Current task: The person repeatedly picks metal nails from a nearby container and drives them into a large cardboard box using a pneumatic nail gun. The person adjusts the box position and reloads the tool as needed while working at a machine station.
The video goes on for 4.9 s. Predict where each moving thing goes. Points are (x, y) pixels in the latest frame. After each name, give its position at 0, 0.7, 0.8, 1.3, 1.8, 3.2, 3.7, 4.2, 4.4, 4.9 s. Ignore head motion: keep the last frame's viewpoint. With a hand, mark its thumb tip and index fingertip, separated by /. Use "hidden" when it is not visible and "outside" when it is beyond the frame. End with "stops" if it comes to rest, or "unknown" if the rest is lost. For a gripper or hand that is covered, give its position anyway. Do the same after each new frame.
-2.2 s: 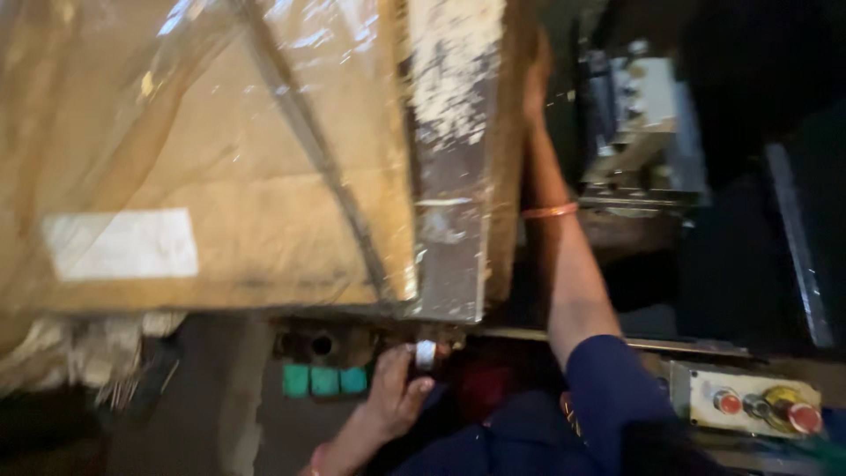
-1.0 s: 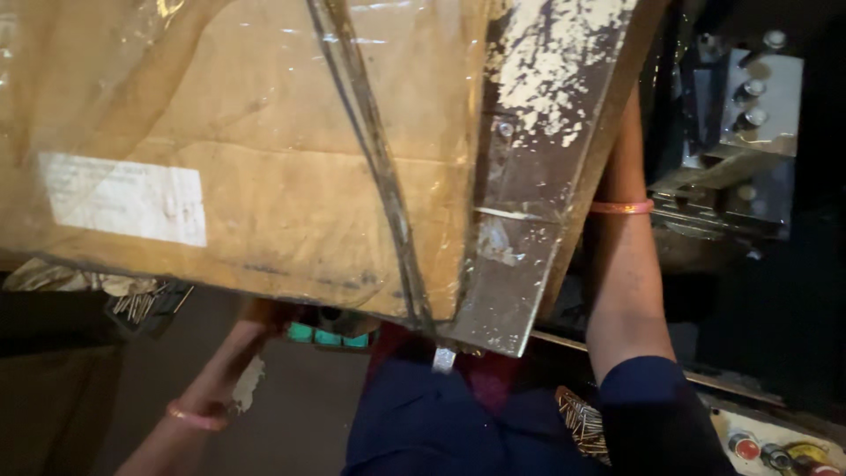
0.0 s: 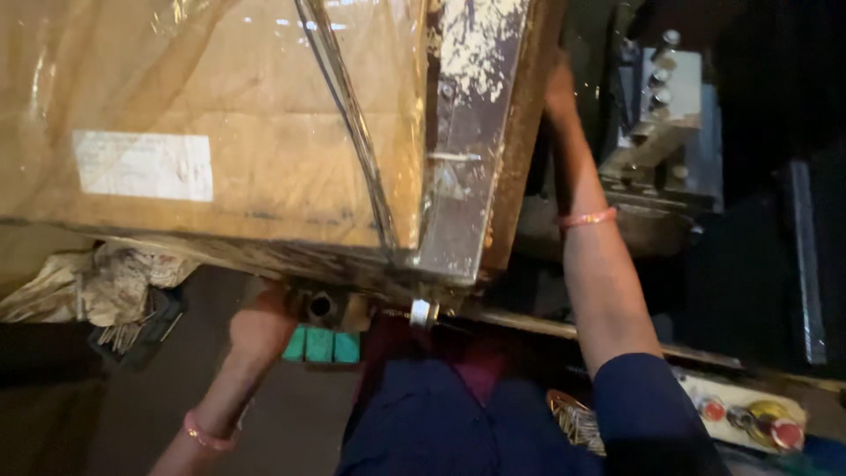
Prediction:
sliding machine door covered with plastic-wrapped cardboard: (238, 152) (229, 165) (257, 170) (502, 278) (568, 294) (543, 238) stops
machined metal pin: hidden (596, 225) (612, 250) (780, 423) hidden hidden hidden hidden hidden hidden
left hand: (305, 298)/(285, 279) (460, 320)/(402, 277) (479, 330)/(417, 283) (627, 424)/(596, 345) (753, 451)/(794, 380) (517, 377)/(540, 367) unknown
right hand: (529, 44)/(535, 33) (591, 220)/(571, 191) (606, 242)/(586, 217) (773, 441)/(783, 423) outside (794, 439)/(798, 432) unknown

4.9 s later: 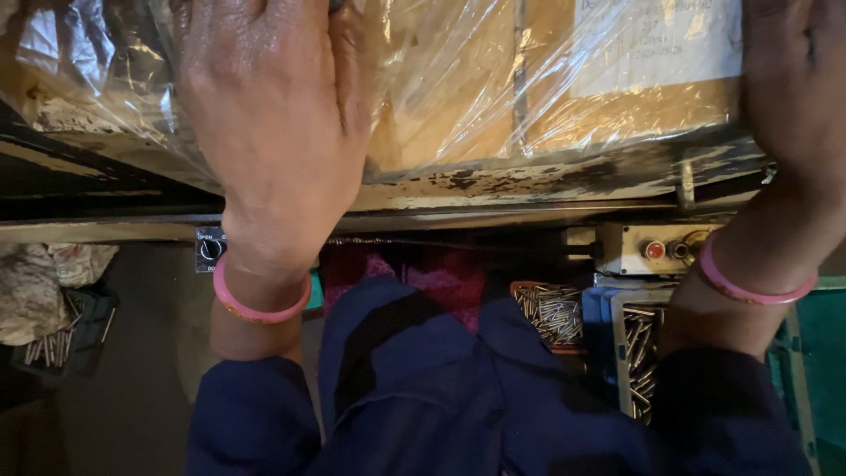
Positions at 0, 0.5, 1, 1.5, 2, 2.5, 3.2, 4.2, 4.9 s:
left hand: (324, 45)/(330, 1) (322, 42)/outside (323, 48)/outside (326, 39)/outside (331, 36)/outside (323, 44)/outside (327, 38)/outside (326, 32)/outside (332, 28)/outside
right hand: (782, 31)/(763, 13) (779, 19)/(760, 25) (774, 16)/(751, 21) (776, 10)/(758, 17) (766, 8)/(744, 8) (762, 8)/(742, 19) (755, 11)/(737, 24) (740, 5)/(728, 24) outside/(718, 18)

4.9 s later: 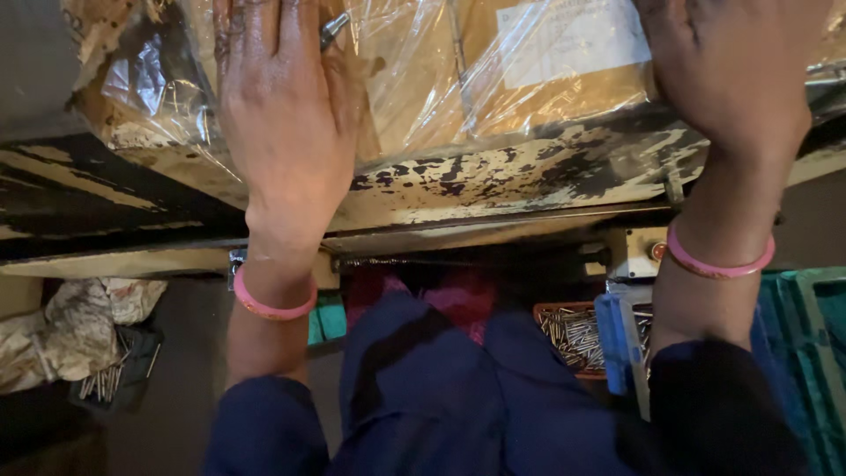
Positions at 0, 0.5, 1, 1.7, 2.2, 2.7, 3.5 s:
sliding machine door covered with plastic-wrapped cardboard: (443, 99) (443, 99) (443, 99) (451, 81) (429, 87) (173, 104) (82, 97)
metal pin: (332, 29) (339, 28) (369, 53) (757, 236) (828, 232) (612, 151) outside
left hand: (330, 60)/outside (333, 58)/outside (365, 71)/outside (701, 189)/(700, 157) (752, 189)/(732, 181) (437, 206)/(435, 218) (365, 244)/(368, 255)
right hand: (668, 8)/(679, 27) (656, 5)/(669, 5) unknown

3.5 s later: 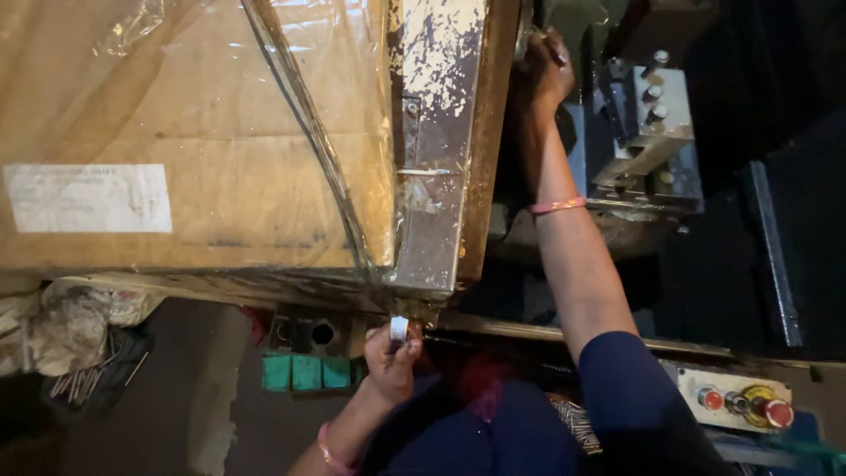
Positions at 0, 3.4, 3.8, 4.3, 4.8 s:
sliding machine door covered with plastic-wrapped cardboard: (211, 165) (211, 165) (209, 212) (241, 203) (483, 278)
machined metal pin: hidden hidden (526, 179) (560, 225) (676, 358)
left hand: (416, 338)/(414, 347) (290, 328)/(273, 330) (395, 339)/(394, 307) (423, 334)/(363, 315) (566, 403)/(514, 343)

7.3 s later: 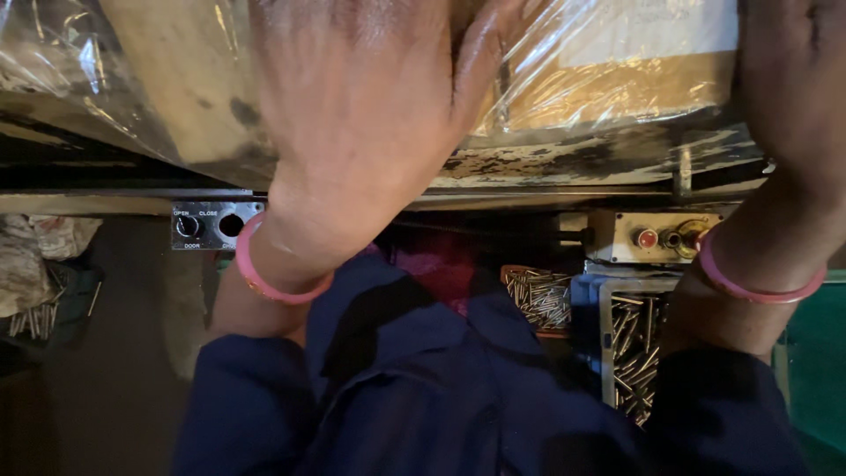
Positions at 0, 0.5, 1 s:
right hand: (785, 34)/(767, 33) (766, 54)/(750, 50) (753, 53)/(741, 48)

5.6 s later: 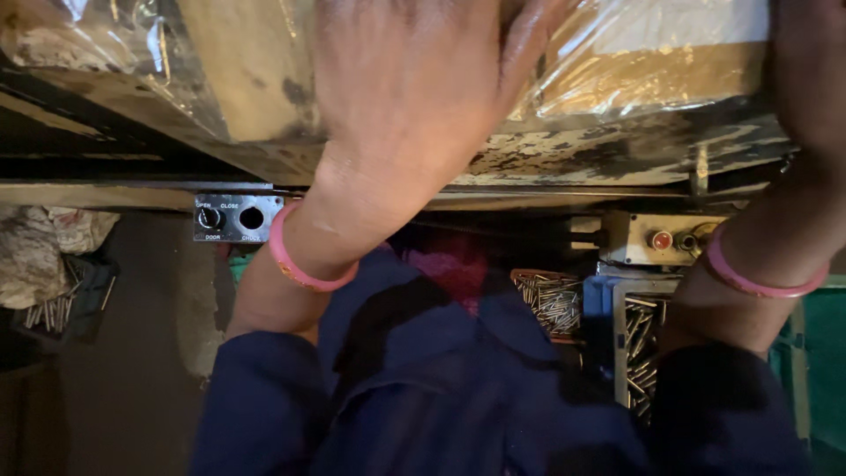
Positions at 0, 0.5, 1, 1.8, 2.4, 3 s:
sliding machine door covered with plastic-wrapped cardboard: (469, 79) (469, 79) (469, 79) (469, 79) (436, 85) (190, 38)
metal pin: hidden hidden hidden hidden (724, 282) (544, 71)

